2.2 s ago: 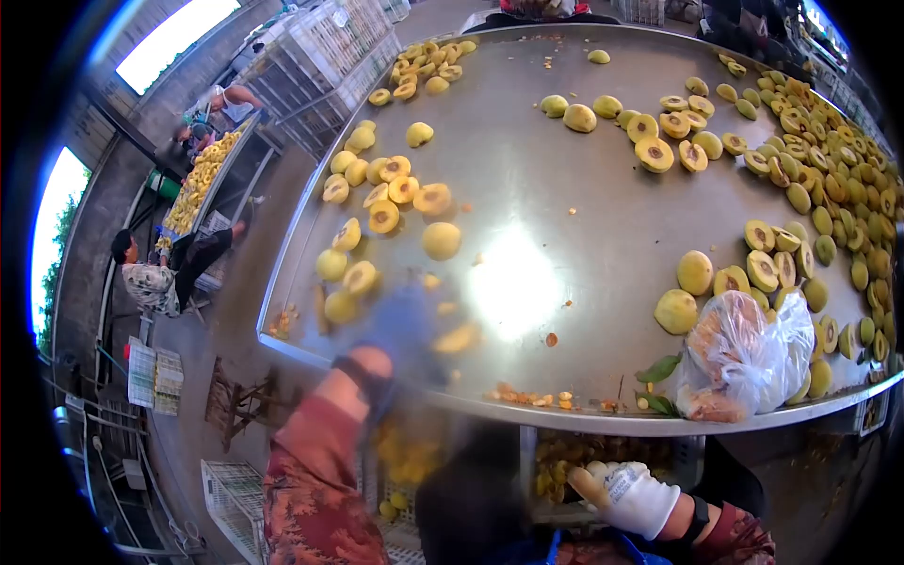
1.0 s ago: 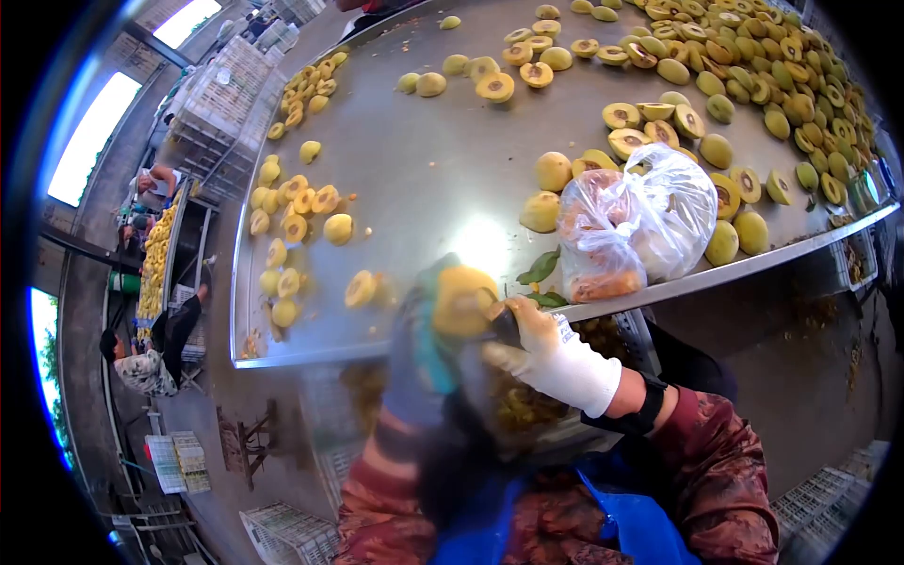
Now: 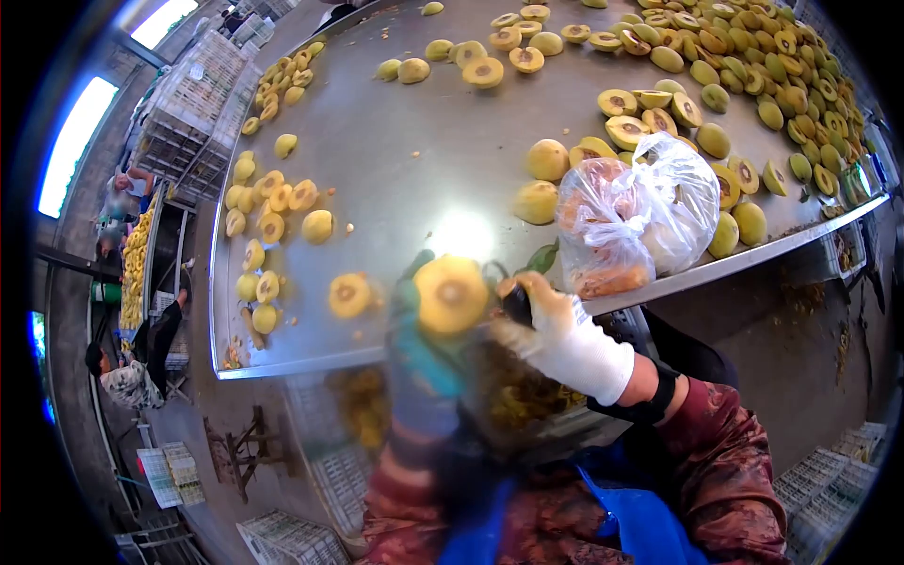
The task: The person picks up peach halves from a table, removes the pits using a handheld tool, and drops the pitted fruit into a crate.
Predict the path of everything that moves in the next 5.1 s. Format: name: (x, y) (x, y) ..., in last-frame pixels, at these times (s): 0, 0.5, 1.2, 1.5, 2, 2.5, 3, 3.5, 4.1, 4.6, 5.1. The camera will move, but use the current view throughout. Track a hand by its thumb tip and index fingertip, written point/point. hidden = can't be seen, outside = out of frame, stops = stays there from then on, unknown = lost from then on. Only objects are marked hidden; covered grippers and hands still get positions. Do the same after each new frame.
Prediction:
black-handled pitting tool: (514, 301) (498, 328) (486, 362) (489, 370) (493, 382) (498, 397) (489, 395) hidden hidden (491, 340) (522, 302)
yellow peach half: (451, 294) (465, 311) (467, 328) (471, 332) (471, 333) (475, 342) (479, 340) (474, 321) hidden hidden hidden
yellow peach half: (349, 295) (349, 295) (349, 295) (349, 295) (349, 295) (349, 295) (349, 295) (349, 295) (349, 295) (386, 286) (483, 314)
left hand: (401, 289)/(427, 259) (410, 301)/(448, 263) (437, 332)/(449, 285) (439, 329)/(457, 303) (471, 334)/(484, 302) (467, 334)/(495, 306) (458, 332)/(492, 294) (435, 301)/(470, 281) (318, 376)/(287, 354) (388, 285)/(375, 259) (429, 295)/(471, 269)
right hand: (497, 327)/(506, 291) (492, 350)/(504, 323) (480, 387)/(489, 352) (472, 394)/(481, 359) (474, 416)/(482, 401) (483, 421)/(499, 429) (484, 418)/(497, 426) (508, 372)/(511, 348) (552, 375)/(543, 368) (488, 368)/(487, 335) (483, 324)/(493, 302)

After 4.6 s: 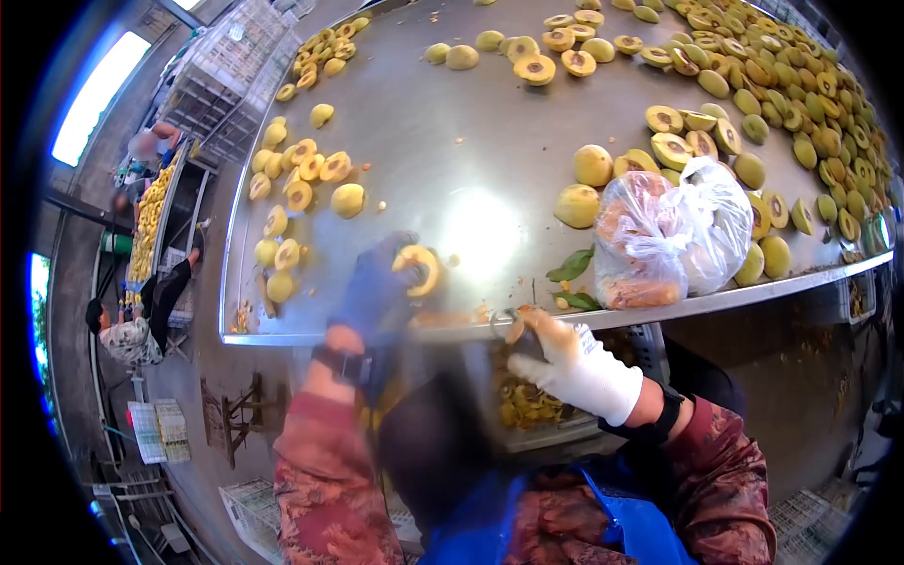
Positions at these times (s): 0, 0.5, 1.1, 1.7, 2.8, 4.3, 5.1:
black-handled pitting tool: (523, 338) (560, 304) (535, 329) (525, 352) (514, 390) (526, 402) (523, 396)
yellow peach half: (415, 270) (520, 310) (505, 315) (510, 327) hidden hidden (524, 346)
left hand: (419, 269)/(408, 240) (473, 285)/(515, 264) (470, 286)/(500, 264) (497, 313)/(501, 280) (534, 329)/(538, 336) (523, 351)/(530, 319) (514, 317)/(530, 315)
right hand: (515, 365)/(519, 332) (520, 321)/(530, 300) (531, 340)/(536, 330) (518, 375)/(531, 331) (501, 409)/(504, 398) (501, 428)/(516, 426) (494, 422)/(510, 423)

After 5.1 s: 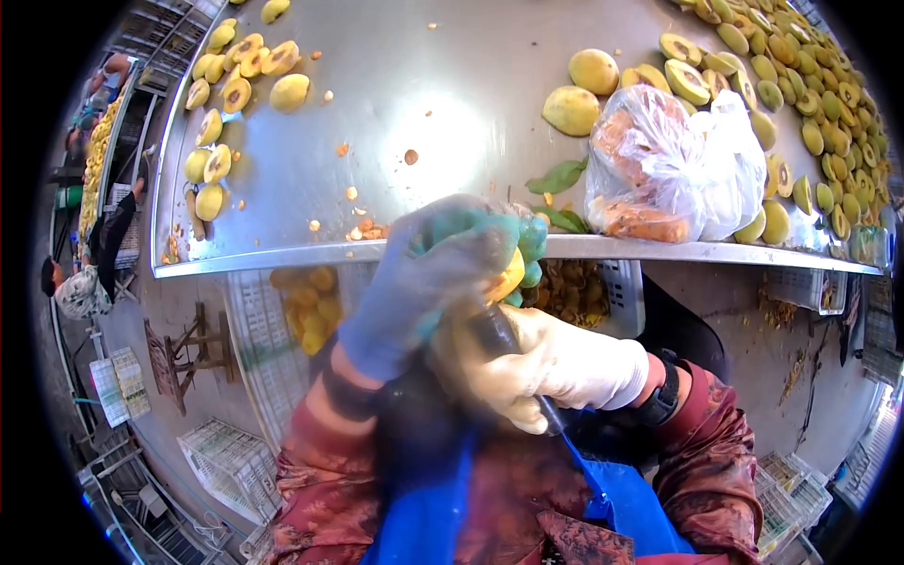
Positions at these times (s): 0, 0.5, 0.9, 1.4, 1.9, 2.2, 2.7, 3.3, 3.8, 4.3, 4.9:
black-handled pitting tool: (504, 346) (536, 348) (516, 345) (506, 332) hidden hidden hidden (515, 260) (524, 257) (508, 280) (498, 297)
yellow peach half: (506, 274) (521, 257) (506, 263) (505, 255) (353, 224) hidden hidden hidden hidden hidden hidden
yellow peach half: (290, 92) (290, 92) (290, 92) (290, 92) (290, 92) (290, 92) (295, 84) (441, 194) (519, 219) (505, 230) (504, 237)
round yellow peach pit: hidden hidden hidden hidden hidden hidden hidden (437, 195) (528, 224) (520, 239) (521, 250)
left hand: (502, 231)/(519, 231) (530, 236)/(561, 200) (539, 267)/(549, 238) (493, 202)/(533, 198) (264, 178)/(367, 143) (245, 288)/(214, 254) (313, 86)/(294, 78) (365, 131)/(450, 122) (471, 177)/(525, 147) (438, 197)/(493, 158) (491, 223)/(489, 170)
right hand: (465, 383)/(484, 381) (526, 384)/(530, 389) (478, 387)/(496, 382) (462, 389)/(465, 366) (544, 327)/(534, 315) (532, 330)/(526, 322) (477, 344)/(469, 327) (490, 301)/(510, 233) (516, 294)/(534, 232) (498, 302)/(516, 245) (489, 322)/(493, 284)

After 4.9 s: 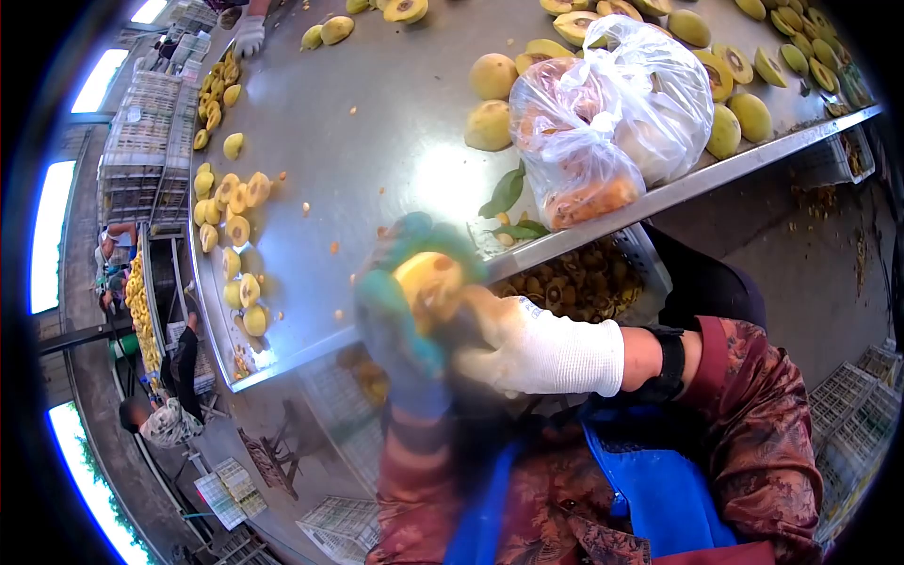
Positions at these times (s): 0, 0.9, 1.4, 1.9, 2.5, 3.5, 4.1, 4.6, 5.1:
black-handled pitting tool: (463, 331) (470, 365) hidden hidden (428, 328) (353, 204) (336, 235) (332, 221) (356, 228)
yellow peach half: (428, 288) (435, 307) (395, 288) hidden hidden hidden hidden hidden hidden
yellow peach half: (230, 263) (230, 263) (230, 263) (230, 263) (223, 264) (315, 238) (310, 248) (324, 266) (324, 266)
yellow peach half: (249, 290) (249, 290) (249, 290) (249, 290) (252, 289) (278, 332) stops
yellow peach half: (237, 230) (237, 230) (237, 230) (237, 230) (237, 230) (237, 230) (247, 281) (230, 283) (230, 283)
yellow peach half: (257, 189) (257, 189) (257, 189) (257, 189) (257, 189) (257, 189) (234, 181) (214, 207) (214, 207)
yellow peach half: (239, 198) (239, 198) (239, 198) (239, 198) (239, 198) (239, 198) (263, 232) (291, 267) (291, 267)
yellow peach half: (226, 186) (226, 186) (226, 186) (226, 186) (226, 186) (226, 186) (276, 201) (269, 214) (269, 214)
yellow peach half: (227, 220) (227, 220) (227, 220) (227, 220) (227, 220) (227, 220) (285, 241) (314, 273) (314, 273)
yellow peach half: (220, 200) (220, 200) (220, 200) (220, 200) (220, 200) (220, 200) (237, 220) (254, 240) (254, 240)
yellow peach half: (207, 215) (207, 215) (207, 215) (207, 215) (207, 215) (207, 207) (221, 230) (240, 256) (240, 256)
yellow peach half: (208, 237) (208, 237) (208, 237) (208, 237) (208, 237) (208, 237) (208, 237) (199, 220) (230, 222)
round yellow peach pit: (439, 295) (455, 327) (462, 339) hidden hidden hidden hidden hidden hidden
left hand: (384, 296)/(402, 238) (356, 305)/(439, 250) (315, 273)/(392, 226) (275, 407)/(282, 386) (230, 262)/(204, 267) (210, 194)/(189, 201) (253, 246)/(247, 216) (210, 232)/(182, 227) (229, 232)/(225, 215)
right hand: (456, 355)/(460, 320) (466, 405)/(488, 406) (502, 346)/(490, 327) (534, 341)/(529, 339) (423, 355)/(410, 320) (352, 227)/(347, 201) (329, 260)/(334, 234) (328, 245)/(333, 218) (352, 252)/(355, 228)

